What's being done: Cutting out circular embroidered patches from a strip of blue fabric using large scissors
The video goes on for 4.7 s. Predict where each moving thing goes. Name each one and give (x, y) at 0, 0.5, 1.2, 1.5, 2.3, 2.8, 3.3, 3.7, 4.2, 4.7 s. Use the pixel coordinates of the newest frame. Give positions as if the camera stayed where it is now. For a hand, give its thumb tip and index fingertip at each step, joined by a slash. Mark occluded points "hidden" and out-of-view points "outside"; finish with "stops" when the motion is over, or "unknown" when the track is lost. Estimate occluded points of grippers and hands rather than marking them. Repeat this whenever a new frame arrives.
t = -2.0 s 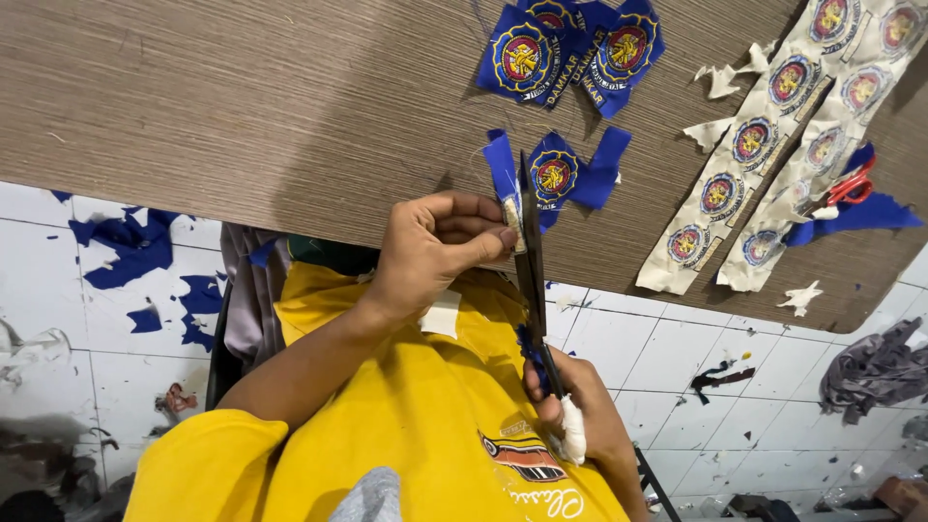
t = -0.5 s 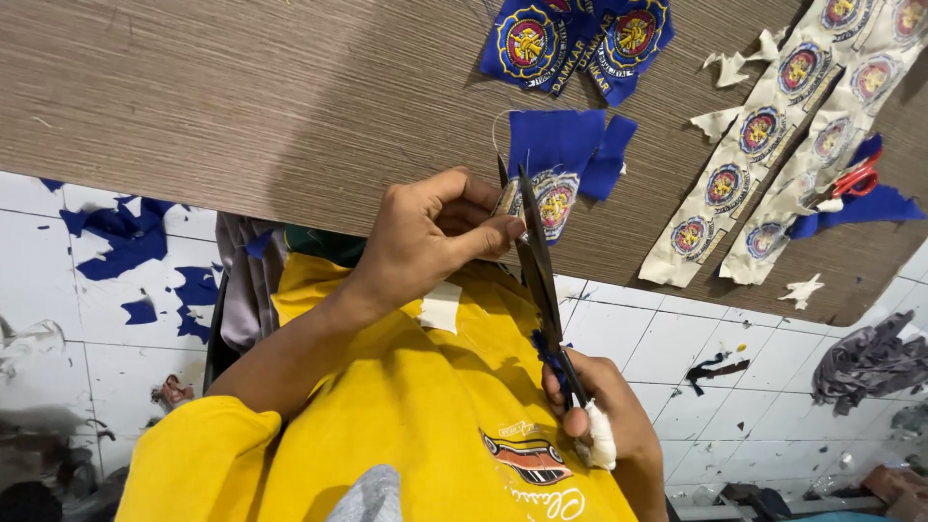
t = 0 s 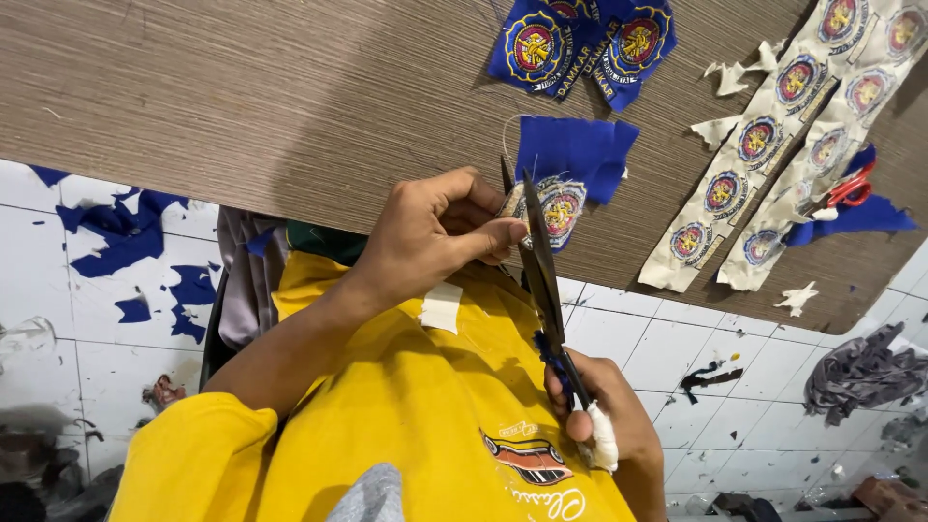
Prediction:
large black tailor's scissors: (547, 304) (549, 308) (549, 299) (551, 294) (559, 294) (567, 291) (569, 292) (574, 293) (588, 303) (593, 301)
blue fabric piece with embroidered patch: (558, 183) (554, 181) (524, 156) (502, 181) (516, 188) (524, 201) (529, 207) (530, 213) (545, 228) (548, 230)
left hand: (522, 232)/(499, 227) (522, 231)/(479, 211) (528, 229)/(511, 222) (538, 230)/(527, 206) (554, 239)/(551, 228) (561, 250)/(553, 247) (565, 256)/(554, 291) (570, 261)/(556, 294) (577, 274)/(576, 220) (585, 280)/(584, 261)
right hand: (596, 430)/(556, 398) (588, 429)/(561, 398) (539, 369)/(542, 390) (577, 412)/(530, 381) (574, 407)/(536, 375) (574, 411)/(536, 369) (578, 415)/(537, 372) (575, 411)/(543, 369) (589, 440)/(547, 375) (594, 429)/(553, 380)

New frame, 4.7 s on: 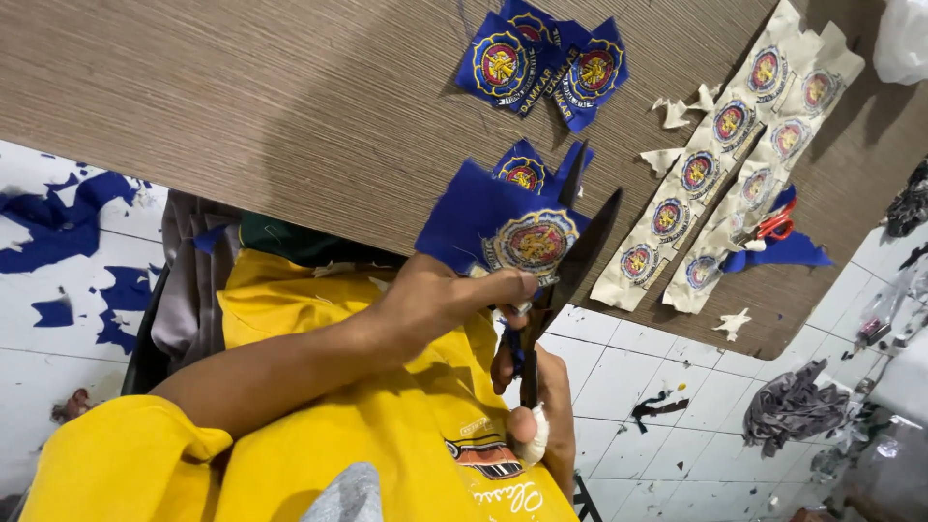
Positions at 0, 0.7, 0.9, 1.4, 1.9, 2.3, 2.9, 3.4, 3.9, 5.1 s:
blue fabric piece with embroidered patch: (505, 232) (514, 258) (512, 261) (510, 265) (515, 270) (514, 271) (497, 276) (498, 283) (494, 278) (473, 240)
left hand: (538, 281)/(538, 265) (540, 266)/(524, 262) (538, 268)/(517, 268) (537, 272)/(519, 270) (543, 267)/(537, 258) (544, 269)/(537, 260) (519, 279)/(508, 283) (533, 270)/(500, 283) (527, 263)/(487, 280) (498, 258)/(477, 192)
right hand: (540, 425)/(504, 385) (556, 437)/(501, 384) (567, 435)/(503, 390) (554, 434)/(499, 388) (537, 431)/(492, 380) (534, 422)/(497, 362) (542, 439)/(499, 394) (543, 449)/(496, 389) (529, 432)/(494, 382) (515, 394)/(496, 348)

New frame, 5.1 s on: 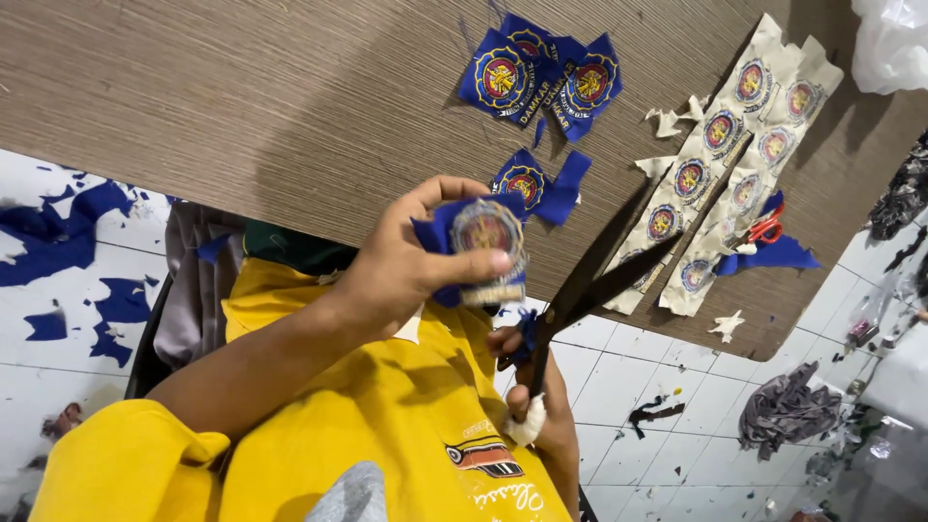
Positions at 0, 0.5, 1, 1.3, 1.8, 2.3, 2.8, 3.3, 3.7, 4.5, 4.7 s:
large black tailor's scissors: (563, 309) (534, 322) (524, 321) (523, 320) (523, 320) (524, 305) (527, 299) (534, 312) (534, 323) (530, 298) (534, 301)
blue fabric piece with embroidered patch: (478, 246) (464, 225) (474, 257) (471, 259) (471, 259) (483, 260) (489, 261) (479, 259) (472, 258) (493, 248) (487, 252)
left hand: (504, 263)/(481, 200) (486, 216)/(461, 252) (504, 269)/(470, 277) (502, 278)/(463, 281) (500, 274)/(466, 278) (516, 262)/(457, 283) (523, 256)/(450, 277) (508, 277)/(447, 288) (479, 287)/(467, 292) (521, 254)/(494, 262) (512, 259)/(496, 265)
right hand: (521, 395)/(501, 352) (551, 429)/(515, 402) (550, 434)/(513, 405) (559, 431)/(526, 410) (556, 435)/(523, 408) (546, 434)/(506, 398) (538, 427)/(500, 394) (548, 433)/(519, 405) (547, 439)/(529, 411) (552, 422)/(512, 392) (549, 424)/(518, 392)

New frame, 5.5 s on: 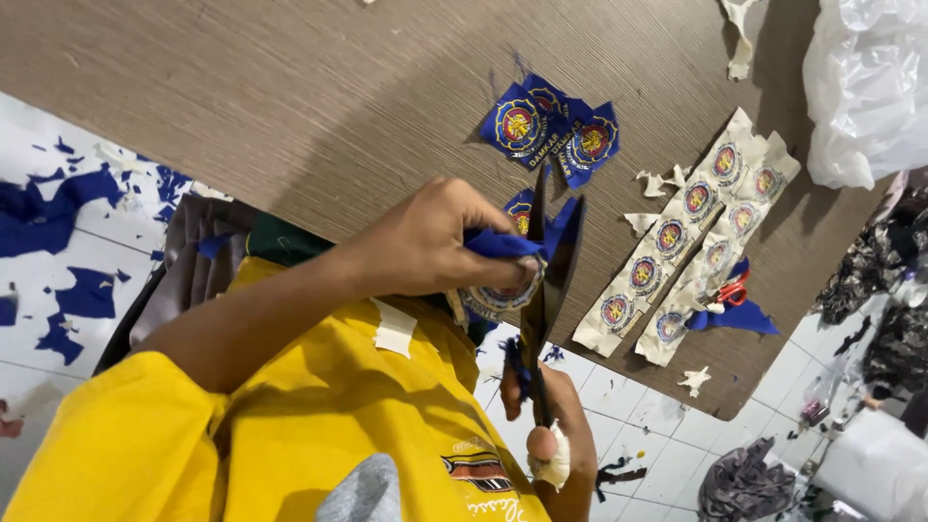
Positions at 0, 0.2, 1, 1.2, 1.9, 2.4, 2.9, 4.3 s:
large black tailor's scissors: (538, 322) (539, 320) (536, 317) (538, 313) (667, 297) (696, 272) (672, 265) (540, 348)
blue fabric piece with embroidered patch: (502, 273) (506, 282) (499, 281) (505, 280) (520, 275) (504, 258) (507, 243) (507, 166)
left hand: (534, 276)/(498, 287) (538, 281)/(526, 285) (534, 271)/(493, 286) (542, 266)/(519, 285) (548, 262)/(555, 258) (504, 300)/(485, 285) (521, 300)/(504, 284) (503, 210)/(490, 202)
right hand: (553, 434)/(507, 413) (552, 432)/(501, 400) (542, 422)/(502, 394) (538, 424)/(498, 388) (526, 313)/(553, 317) (536, 276)/(563, 301) (526, 268)/(551, 286) (546, 431)/(493, 409)

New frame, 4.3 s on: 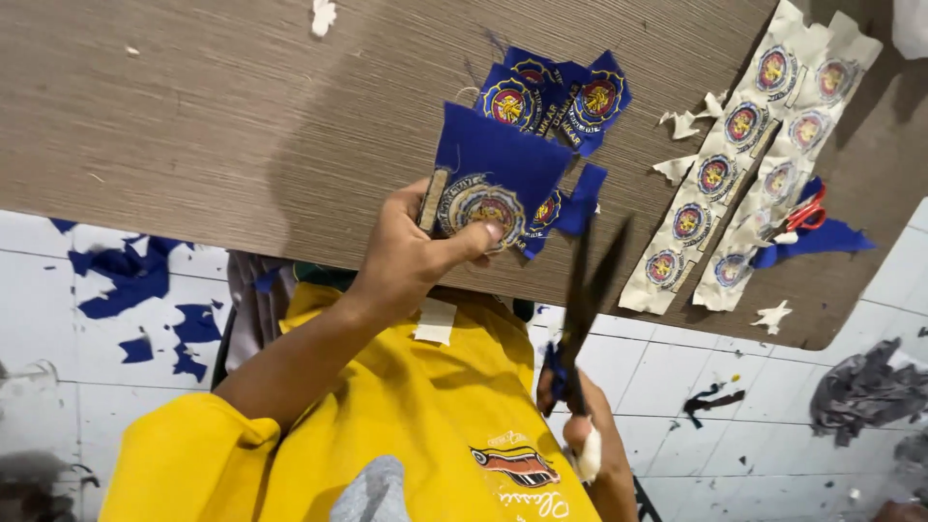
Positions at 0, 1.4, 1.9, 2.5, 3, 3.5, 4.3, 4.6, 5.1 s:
large black tailor's scissors: (576, 336) (550, 317) (555, 315) (565, 330) (562, 313) (561, 315) (563, 330) (554, 333) (561, 320)
blue fabric piece with embroidered patch: (493, 180) (512, 225) (519, 214) (524, 230) (528, 217) (528, 219) (533, 249) stops
left hand: (497, 228)/(485, 219) (527, 262)/(513, 246) (527, 266)/(509, 239) (512, 279)/(502, 267) (535, 266)/(523, 251) (535, 261)/(515, 263) (532, 286)/(489, 294) (533, 287)/(488, 302) (542, 280)/(508, 294)
right hand: (588, 426)/(542, 398) (568, 432)/(537, 399) (578, 431)/(544, 399) (575, 442)/(562, 406) (575, 433)/(549, 396) (572, 430)/(549, 392) (587, 445)/(552, 402) (583, 460)/(542, 400) (583, 447)/(543, 388)

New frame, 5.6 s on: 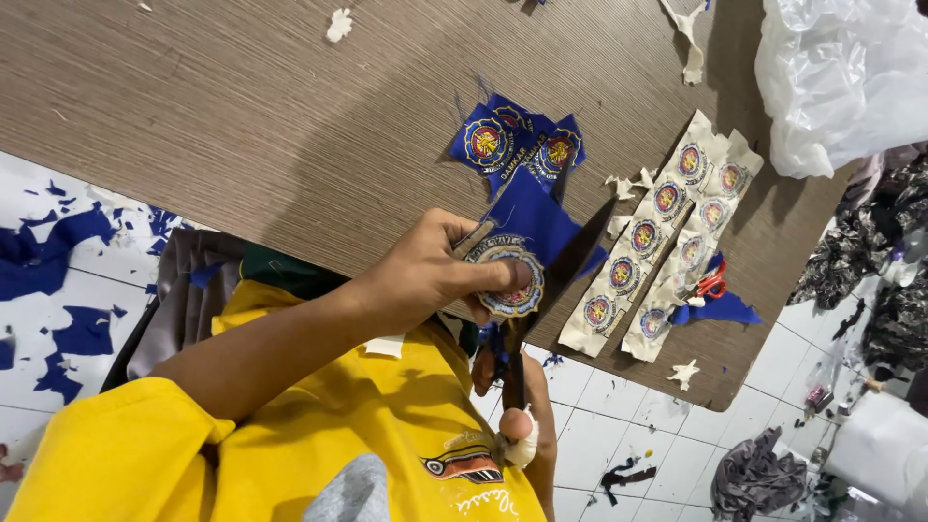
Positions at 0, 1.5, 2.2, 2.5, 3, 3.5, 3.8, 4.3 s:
blue fabric piece with embroidered patch: (525, 244) (521, 215) (523, 243) (522, 244) (522, 244) (521, 239) (518, 245) (518, 249)
left hand: (521, 273)/(513, 278) (508, 254)/(507, 226) (508, 268)/(493, 232) (510, 268)/(486, 235) (513, 268)/(490, 237) (509, 266)/(477, 237) (511, 272)/(499, 244) (512, 270)/(485, 249)
right hand: (529, 423)/(484, 379) (530, 413)/(498, 384) (546, 425)/(495, 406) (543, 424)/(493, 392) (540, 428)/(501, 406) (544, 424)/(490, 385) (535, 428)/(488, 394) (531, 430)/(497, 397)

